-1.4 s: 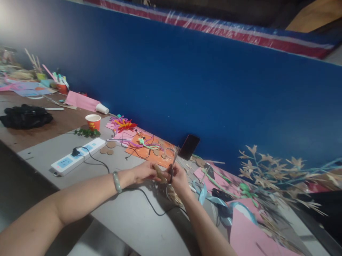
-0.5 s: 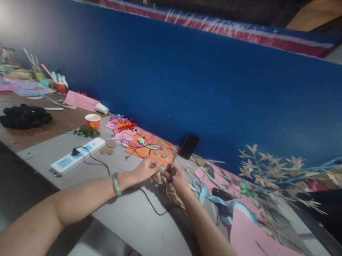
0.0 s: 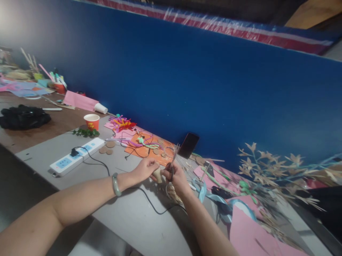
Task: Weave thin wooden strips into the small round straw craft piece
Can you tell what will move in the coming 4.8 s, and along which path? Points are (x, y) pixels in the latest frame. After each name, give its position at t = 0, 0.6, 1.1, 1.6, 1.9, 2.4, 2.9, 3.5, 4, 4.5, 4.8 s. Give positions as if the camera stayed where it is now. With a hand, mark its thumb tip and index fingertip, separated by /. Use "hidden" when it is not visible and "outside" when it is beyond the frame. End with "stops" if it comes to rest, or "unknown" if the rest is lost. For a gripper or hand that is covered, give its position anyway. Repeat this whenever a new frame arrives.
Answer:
black-handled scissors: (173, 162) (172, 163) (173, 163) (175, 161) (177, 161) (176, 162) (170, 168) stops
tan dried husk strip: (158, 175) (159, 172) (159, 173) (159, 171) (158, 168) (154, 161) (155, 160) (155, 161) (155, 162) (156, 164) (157, 165)
left hand: (162, 164)/(157, 167) (162, 165)/(159, 166) (163, 166)/(158, 170) (160, 162)/(159, 168) (165, 173)/(164, 172) (161, 162)/(160, 162) (159, 160)/(159, 160) (160, 163)/(160, 162) (160, 164)/(161, 163) stops
right hand: (161, 169)/(167, 170) (161, 172)/(167, 170) (162, 171)/(168, 170) (163, 170)/(170, 169) (165, 169)/(172, 168) (168, 168)/(175, 168) (169, 177)/(175, 173) (167, 178)/(177, 177) (168, 179)/(178, 178) (171, 178)/(179, 178) (171, 178)/(179, 178)

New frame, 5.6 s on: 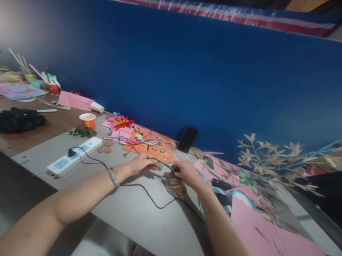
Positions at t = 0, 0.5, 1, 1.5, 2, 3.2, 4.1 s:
tan dried husk strip: (158, 165) (159, 168) (160, 171) (160, 171) (160, 173) (154, 158) (155, 159)
left hand: (160, 162)/(160, 165) (160, 164)/(161, 167) (161, 168)/(161, 168) (161, 168)/(161, 168) (161, 169)/(161, 170) (158, 158)/(158, 157) (158, 159)/(158, 158)

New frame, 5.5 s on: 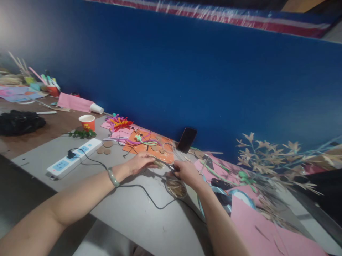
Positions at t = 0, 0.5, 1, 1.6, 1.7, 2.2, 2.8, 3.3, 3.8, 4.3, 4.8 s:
tan dried husk strip: (157, 163) (158, 166) (160, 169) (160, 171) (160, 171) (160, 171) (153, 158) (154, 159) (155, 160) (155, 160) (157, 162)
left hand: (158, 159)/(159, 161) (159, 161)/(160, 164) (160, 165)/(161, 166) (159, 167)/(161, 168) (159, 167)/(161, 169) (159, 168)/(161, 169) (156, 157)/(156, 156) (157, 158)/(157, 157) stops

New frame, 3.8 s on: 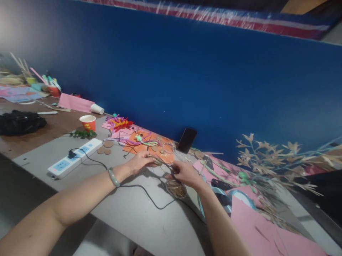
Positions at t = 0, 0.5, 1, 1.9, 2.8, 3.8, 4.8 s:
black-handled scissors: (167, 165) (168, 165) (167, 165) (164, 164) (162, 165) (162, 167) (172, 160)
tan dried husk strip: (155, 160) (155, 161) (157, 163) (159, 168) (159, 170) (160, 172) (152, 155)
left hand: (157, 160)/(158, 159) (158, 159)/(158, 160) (158, 160)/(157, 160) (158, 164)/(157, 165) (160, 168)/(159, 169) (159, 169)/(158, 170) (154, 154)/(151, 152)
right hand: (167, 176)/(175, 173) (168, 175)/(176, 173) (169, 173)/(177, 173) (171, 172)/(174, 171) (170, 173)/(171, 171) (167, 174)/(170, 172) (169, 166)/(177, 168)

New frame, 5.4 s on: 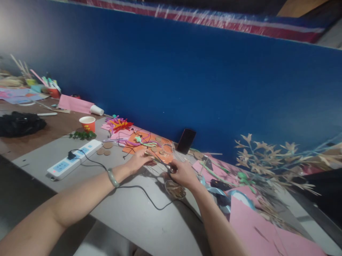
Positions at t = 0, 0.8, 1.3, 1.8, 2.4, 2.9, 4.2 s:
tan dried husk strip: (153, 159) (154, 159) (155, 161) (156, 162) (157, 164) (158, 167) (159, 171)
left hand: (156, 157)/(153, 156) (157, 158)/(155, 157) (156, 159)/(157, 158) (156, 158)/(155, 158) (157, 160)/(157, 159) (158, 163)/(157, 163) (158, 169)/(158, 169)

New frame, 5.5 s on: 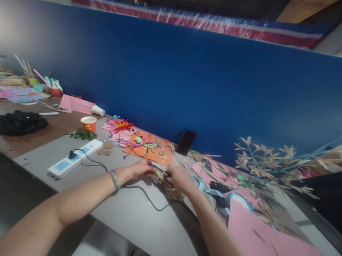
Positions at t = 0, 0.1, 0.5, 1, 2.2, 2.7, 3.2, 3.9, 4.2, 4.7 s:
black-handled scissors: (162, 169) (162, 169) (167, 167) (178, 158) (166, 165) stops
tan dried husk strip: (160, 174) (160, 174) (158, 167) (150, 155) (153, 158) (154, 159) (154, 159) (155, 160) (156, 162) (157, 163)
left hand: (159, 172)/(160, 170) (159, 172)/(160, 170) (155, 163)/(153, 163) (149, 153)/(148, 153) (155, 156)/(153, 156) (155, 157)/(153, 157) (155, 157)/(154, 157) (156, 158)/(155, 158) stops
right hand: (166, 177)/(169, 177) (165, 178)/(168, 178) (166, 174)/(174, 175) (175, 162)/(181, 166) (163, 175)/(172, 172) (164, 174)/(173, 172) (164, 173)/(173, 172) (167, 172)/(175, 173) stops

